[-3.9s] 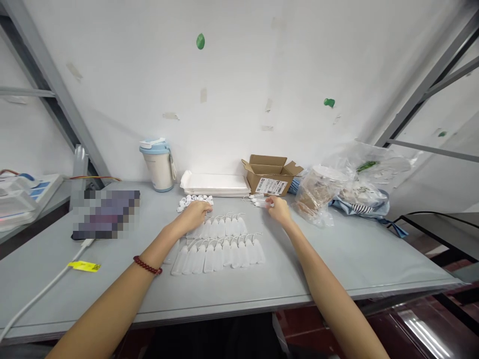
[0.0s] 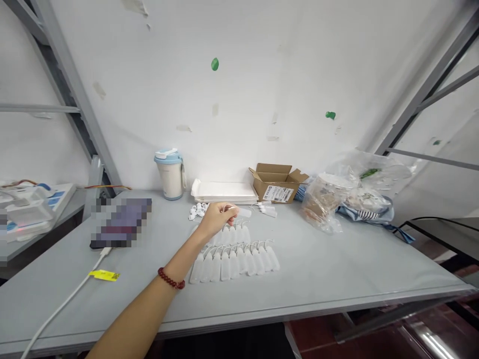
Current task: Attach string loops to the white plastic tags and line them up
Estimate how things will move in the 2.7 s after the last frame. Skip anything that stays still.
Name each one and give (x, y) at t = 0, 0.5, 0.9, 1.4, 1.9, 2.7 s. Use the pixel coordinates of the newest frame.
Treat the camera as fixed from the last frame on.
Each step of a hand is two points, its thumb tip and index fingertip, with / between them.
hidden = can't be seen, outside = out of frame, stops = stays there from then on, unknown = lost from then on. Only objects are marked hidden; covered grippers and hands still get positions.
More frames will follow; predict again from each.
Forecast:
small white cap with loop: (231, 209) (229, 209) (227, 209) (234, 213) (240, 217) (239, 216)
left hand: (241, 209)/(239, 213) (241, 210)/(236, 212) (237, 210)/(233, 213) (243, 212)/(241, 218) (246, 216)/(242, 226) (244, 218)/(240, 210)

